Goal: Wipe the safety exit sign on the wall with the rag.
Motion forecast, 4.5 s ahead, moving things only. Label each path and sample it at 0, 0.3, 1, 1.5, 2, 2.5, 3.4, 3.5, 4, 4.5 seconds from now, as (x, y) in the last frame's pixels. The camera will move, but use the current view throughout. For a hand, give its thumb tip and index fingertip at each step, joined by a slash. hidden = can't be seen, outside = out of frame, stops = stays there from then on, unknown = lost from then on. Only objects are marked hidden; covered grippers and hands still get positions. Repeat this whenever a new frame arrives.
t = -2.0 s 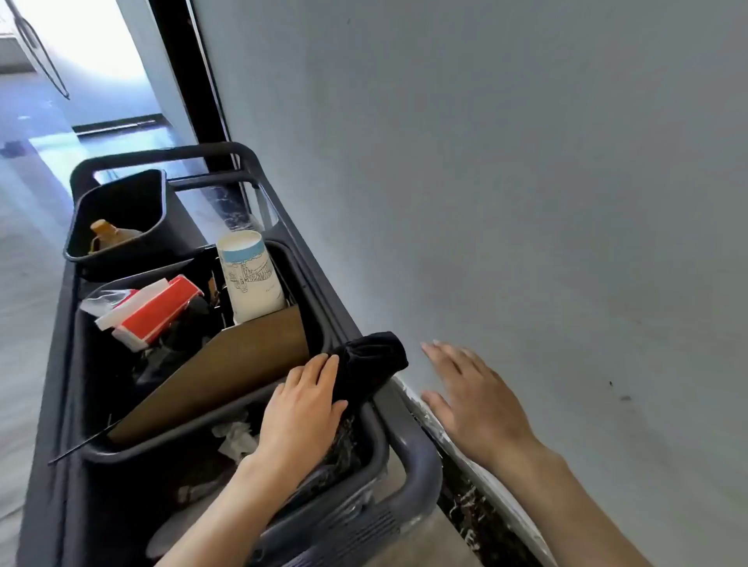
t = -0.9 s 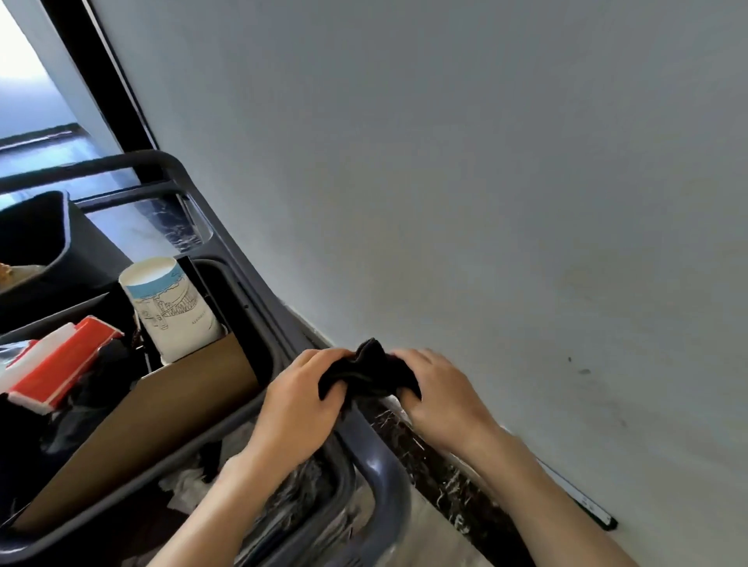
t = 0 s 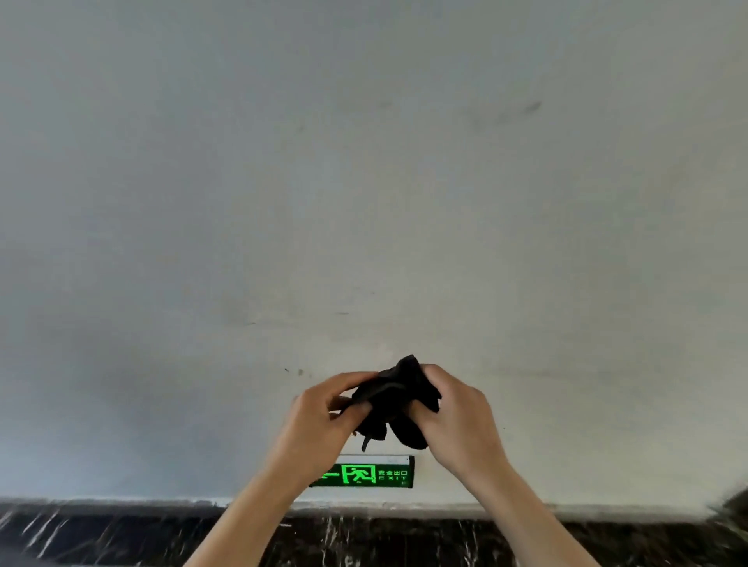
black cloth rag: (393, 400) (394, 411) (377, 463) (374, 475) (342, 453) (315, 460) (359, 463) (367, 462) (382, 464) (386, 500)
left hand: (363, 403)/(386, 374) (369, 411)/(384, 387) (358, 450)/(368, 446) (343, 416)/(346, 407) (345, 403)/(351, 391) stops
right hand: (402, 394)/(397, 388) (394, 411)/(388, 390) (381, 460)/(379, 447) (379, 473)/(378, 460) (348, 467)/(342, 451) (310, 486)/(314, 460) (361, 479)/(361, 458) (371, 479)/(371, 457) (385, 479)/(385, 457) (391, 514)/(384, 494)

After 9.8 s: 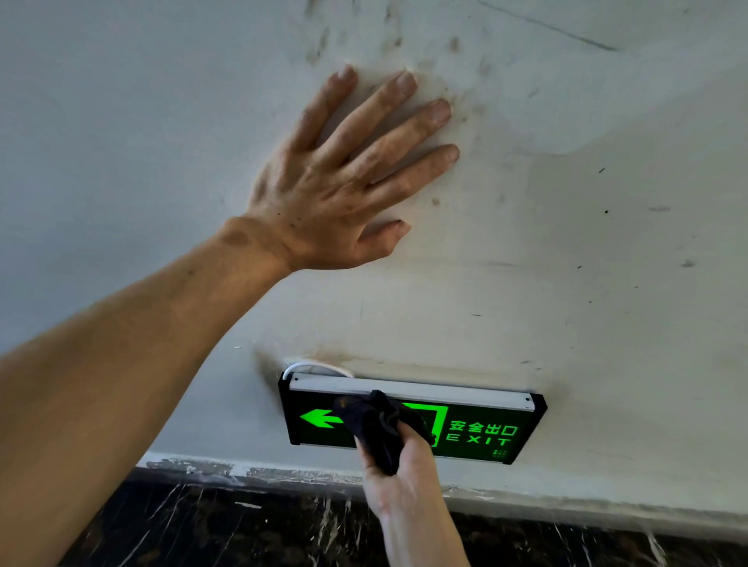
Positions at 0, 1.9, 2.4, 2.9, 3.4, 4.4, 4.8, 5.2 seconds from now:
black cloth rag: hidden (370, 462) (374, 457) (380, 451) (388, 442) (399, 427) (260, 409) (235, 371)

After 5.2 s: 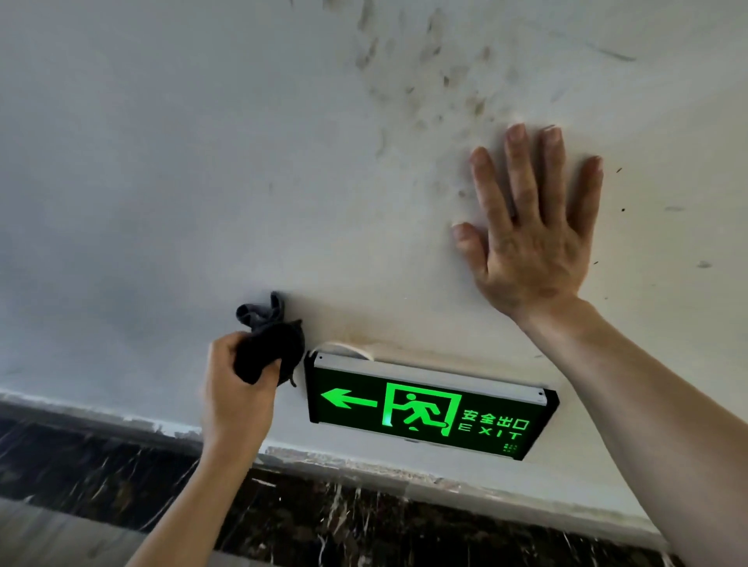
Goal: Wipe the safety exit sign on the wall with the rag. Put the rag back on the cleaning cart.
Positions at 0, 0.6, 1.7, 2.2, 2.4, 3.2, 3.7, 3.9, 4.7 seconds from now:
black cloth rag: (269, 343) (303, 402) (389, 484) (465, 508) (476, 529) hidden hidden hidden hidden
left hand: (275, 358)/(254, 334) (294, 427)/(300, 387) (388, 472)/(397, 450) (465, 483)/(463, 449) (487, 487)/(470, 465) unknown
right hand: (462, 214)/(489, 144) (462, 212)/(489, 141) (465, 216)/(488, 144) (520, 414)/(483, 367) (513, 456)/(499, 416) unknown

